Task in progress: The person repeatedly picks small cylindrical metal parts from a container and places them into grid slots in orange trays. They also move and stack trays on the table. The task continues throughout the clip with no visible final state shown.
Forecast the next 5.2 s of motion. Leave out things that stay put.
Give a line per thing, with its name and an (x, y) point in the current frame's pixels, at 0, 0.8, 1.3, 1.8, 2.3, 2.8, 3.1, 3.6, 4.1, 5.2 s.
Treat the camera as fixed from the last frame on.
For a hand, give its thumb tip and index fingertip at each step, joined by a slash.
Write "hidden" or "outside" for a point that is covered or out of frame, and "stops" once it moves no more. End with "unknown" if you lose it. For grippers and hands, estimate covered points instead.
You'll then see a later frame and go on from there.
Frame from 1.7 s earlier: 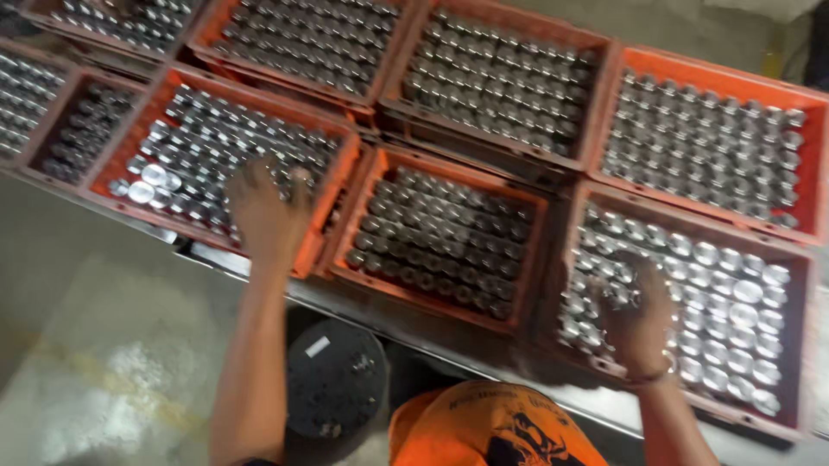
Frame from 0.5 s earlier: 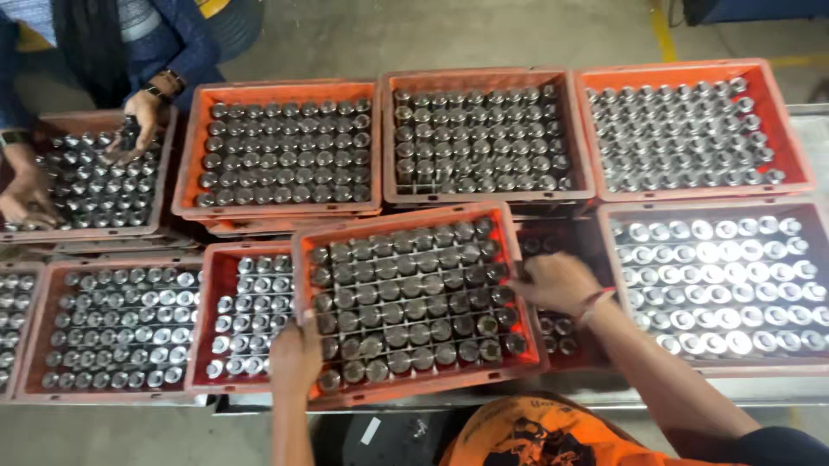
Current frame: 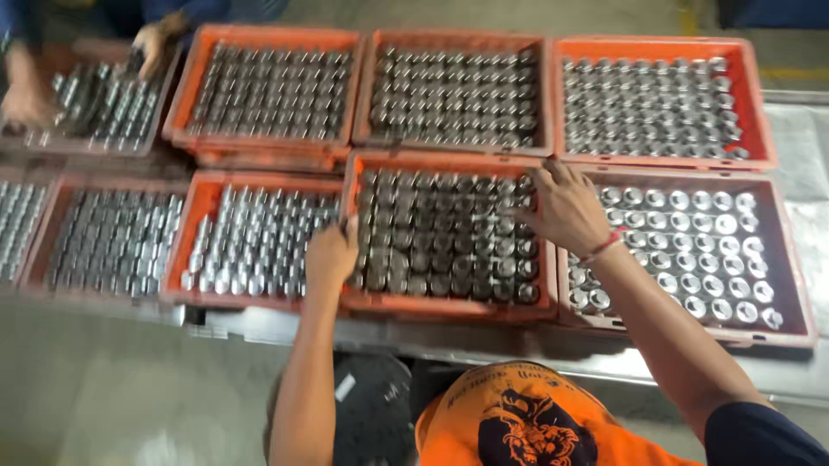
orange tray of metal cylinders: (447, 236) (506, 260) stops
brownish-orange tray of metal cylinders: (114, 239) (114, 239) (114, 239) (114, 239) (118, 244) (108, 260) (108, 320) (121, 320) (117, 357) (190, 278)
left hand: (357, 213)/(343, 236) outside outside outside (45, 343)/(53, 325) (54, 287)/(43, 266) (52, 327)/(37, 302) (44, 314)/(75, 318) (48, 325)/(76, 336) (92, 250)/(121, 275)
right hand: (506, 209)/(529, 165) (389, 300)/(390, 238) (399, 268)/(414, 238) (278, 284)/(293, 285) (133, 283)/(159, 285) (139, 310)/(164, 309) (147, 360)/(173, 355) (191, 313)/(229, 328) (192, 337)/(213, 343) (241, 251)/(272, 280)

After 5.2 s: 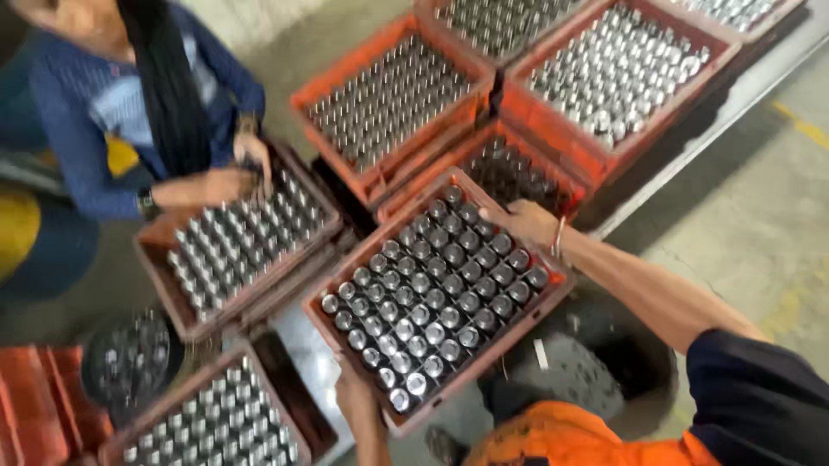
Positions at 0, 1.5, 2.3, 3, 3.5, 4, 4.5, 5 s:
brownish-orange tray of metal cylinders: (438, 298) (464, 168) (127, 392) stops
left hand: (337, 357)/(361, 371) (421, 246)/(426, 263) outside outside outside outside outside outside
right hand: (484, 212)/(507, 229) (553, 178)/(581, 156) (290, 413)/(297, 378) (273, 407)/(290, 391) (271, 406)/(293, 372) (266, 399)/(287, 370) (267, 404)/(291, 375) (272, 402)/(300, 375)

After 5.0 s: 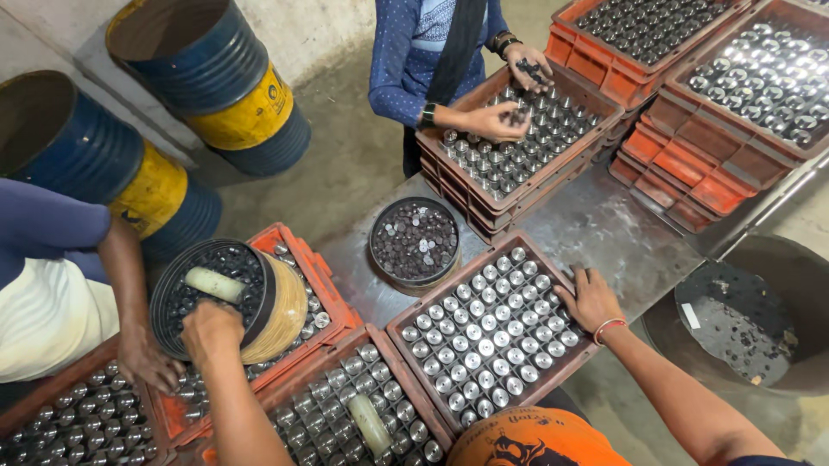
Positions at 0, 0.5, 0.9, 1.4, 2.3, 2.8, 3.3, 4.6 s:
handful of small black caps: (207, 311) (202, 310) (196, 316) (193, 316) (411, 352) (511, 389) (510, 379) (507, 381)
left hand: (226, 305)/(218, 315) (215, 305)/(206, 313) (205, 302)/(200, 309) (200, 305)/(198, 309) (408, 345)/(413, 348) (508, 368)/(517, 366) (518, 367)/(519, 372) (513, 368)/(519, 373)
right hand: (553, 284)/(572, 263) (554, 285)/(572, 267) (556, 286)/(573, 269) (558, 288)/(571, 270) (552, 319)/(550, 296) (529, 370)/(521, 362) (519, 258)/(513, 254) (502, 264)/(506, 264)

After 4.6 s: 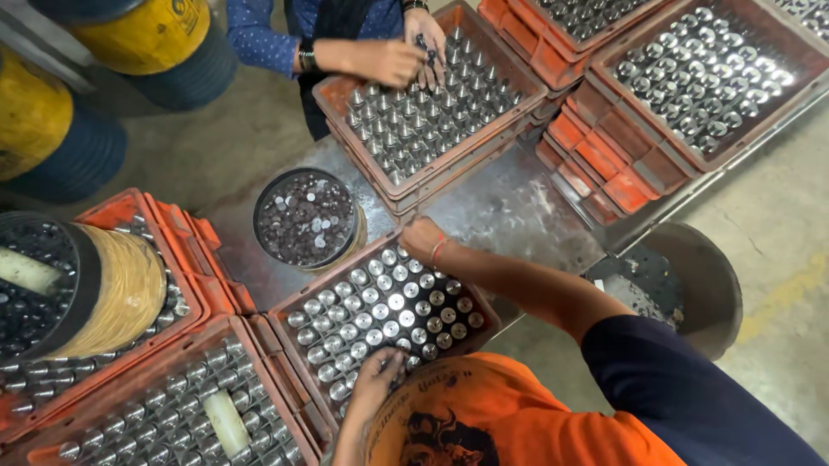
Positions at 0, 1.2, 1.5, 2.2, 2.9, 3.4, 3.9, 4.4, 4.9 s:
handful of small black caps: (394, 366) (409, 362) (410, 361) (399, 363) (394, 378) (383, 373) (390, 367) (395, 376) (384, 368)
left hand: (402, 354)/(409, 358) (416, 356)/(421, 355) (413, 360)/(423, 358) (409, 356)/(416, 345) (412, 370)/(416, 369) (385, 342)/(396, 346) (392, 341)/(401, 353) (406, 356)/(413, 367) (391, 352)/(396, 350)
right hand: (409, 244)/(414, 244) (412, 248)/(410, 245) (411, 249)/(407, 241) (405, 363)/(397, 356) (397, 258)/(396, 255) (386, 323)/(385, 312) (387, 284)/(377, 279) (379, 274)/(381, 274) (390, 362)/(370, 351)

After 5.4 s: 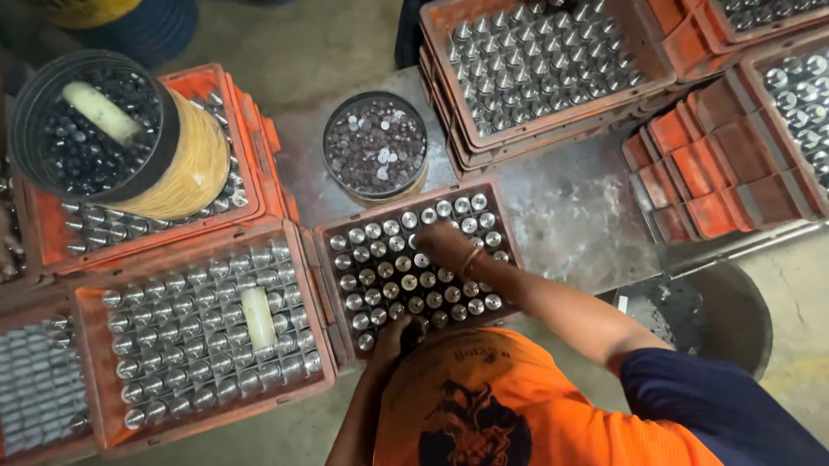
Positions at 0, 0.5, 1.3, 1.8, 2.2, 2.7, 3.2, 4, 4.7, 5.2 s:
handful of small black caps: (411, 334) (409, 337) (393, 294) (366, 276) (369, 271) (379, 274) (372, 279) (366, 269) (379, 279) (354, 289)
left hand: (412, 314)/(427, 324) (418, 332)/(425, 330) (392, 280)/(402, 277) (367, 260)/(375, 255) (374, 256)/(375, 252) (393, 272)/(387, 267) (379, 269)/(382, 263) (373, 257)/(374, 253) (385, 267)/(393, 269) (362, 278)/(373, 281)
right hand: (417, 251)/(418, 250) (410, 223)/(408, 222) (400, 270)/(394, 259) (381, 215)/(380, 212) (391, 219)/(396, 218) (394, 276)/(389, 266) (385, 229)/(384, 227) (376, 232)/(373, 225) (379, 235)/(377, 229) (368, 237)/(362, 232)

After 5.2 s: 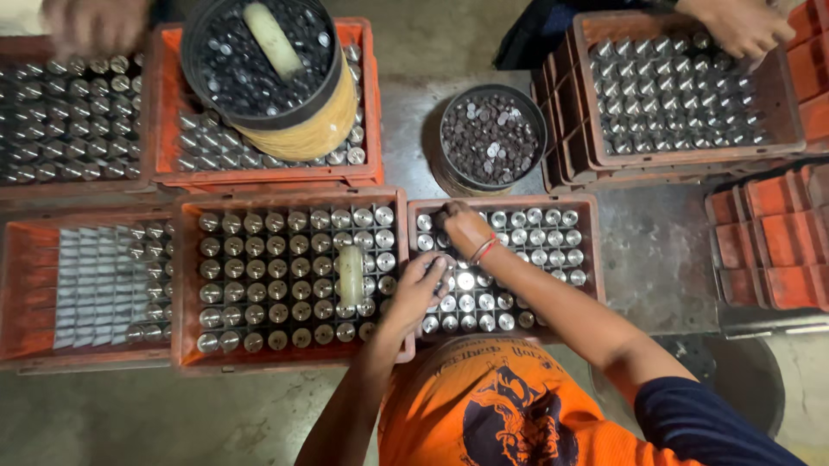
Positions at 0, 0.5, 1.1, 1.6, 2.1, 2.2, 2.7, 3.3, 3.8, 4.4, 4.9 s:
handful of small black caps: (435, 272) (425, 263) (424, 284) (444, 285) (439, 340) (442, 355) (446, 352) (452, 316) (429, 328) (434, 311) (438, 331)
left hand: (447, 263)/(455, 269) (430, 248)/(436, 262) (440, 274)/(441, 284) (454, 278)/(459, 282) (437, 319)/(450, 323) (441, 333)/(454, 335) (442, 331)/(444, 330) (454, 302)/(453, 298) (443, 323)/(446, 321) (446, 309)/(444, 300) (439, 310)/(448, 312)
right hand: (447, 225)/(442, 218) (440, 223)/(437, 217) (438, 223)/(433, 213) (456, 299)/(457, 285) (428, 212)/(415, 207) (420, 211)/(411, 205) (425, 230)/(420, 216) (458, 283)/(452, 277) (429, 230)/(428, 231) (450, 305)/(439, 298) (459, 251)/(462, 250)

